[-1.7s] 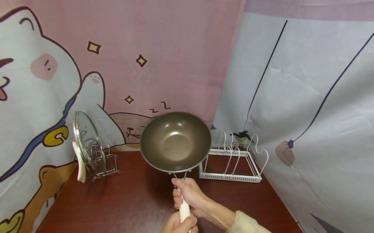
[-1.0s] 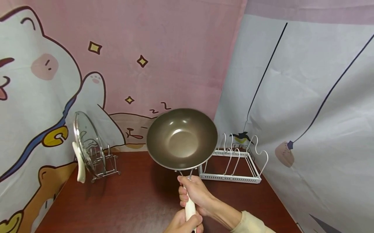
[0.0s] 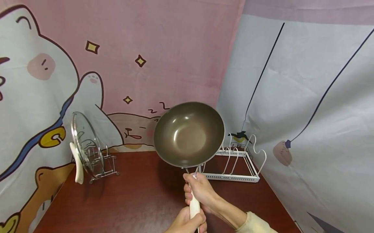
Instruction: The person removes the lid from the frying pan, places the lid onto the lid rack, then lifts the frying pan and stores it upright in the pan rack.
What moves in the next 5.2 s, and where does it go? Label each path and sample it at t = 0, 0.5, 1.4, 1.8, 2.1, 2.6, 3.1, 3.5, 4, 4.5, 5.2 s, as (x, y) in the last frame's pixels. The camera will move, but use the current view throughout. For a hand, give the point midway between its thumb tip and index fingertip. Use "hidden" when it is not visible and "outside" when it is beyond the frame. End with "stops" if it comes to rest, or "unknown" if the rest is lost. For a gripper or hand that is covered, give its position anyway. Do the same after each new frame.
white frying pan with dark interior: (189, 135) (193, 134) (199, 132) (201, 130) (203, 128) (206, 126) (209, 124) (212, 124) (216, 123) (220, 123) (226, 123)
left hand: (208, 221) (210, 221) (214, 221) (215, 222) (217, 222) (218, 222) (220, 222) (226, 221) stops
right hand: (189, 181) (191, 180) (196, 179) (198, 178) (199, 178) (202, 177) (205, 176) (207, 176) (210, 175) (213, 177) (216, 177)

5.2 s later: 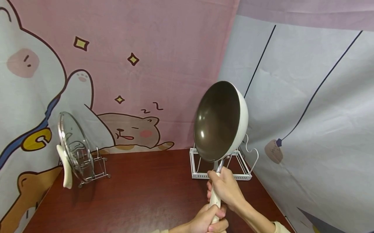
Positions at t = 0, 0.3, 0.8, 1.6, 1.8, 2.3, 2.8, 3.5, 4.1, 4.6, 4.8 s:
white frying pan with dark interior: (221, 123) (222, 122) (223, 122) (222, 126) (221, 127) (219, 128) (218, 130) (216, 132) (216, 133) (214, 136) (214, 137)
left hand: (225, 219) (226, 218) (228, 218) (228, 215) (228, 214) (229, 213) (228, 212) (226, 211) (225, 211) stops

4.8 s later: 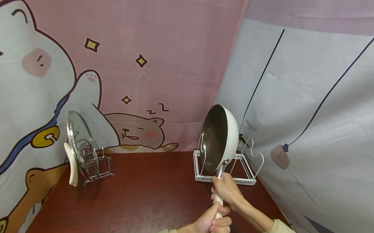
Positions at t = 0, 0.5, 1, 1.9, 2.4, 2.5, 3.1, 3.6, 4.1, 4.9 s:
white frying pan with dark interior: (220, 139) (219, 140) (218, 143) (216, 144) (215, 146) stops

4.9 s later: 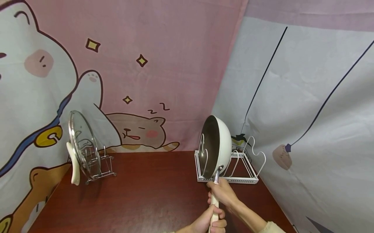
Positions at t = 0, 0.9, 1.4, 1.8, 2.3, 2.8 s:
left hand: (225, 216) (227, 216) (228, 215) (230, 215) (229, 213) (222, 209)
right hand: (213, 187) (213, 185) (213, 185) (214, 185) (219, 183) (225, 179)

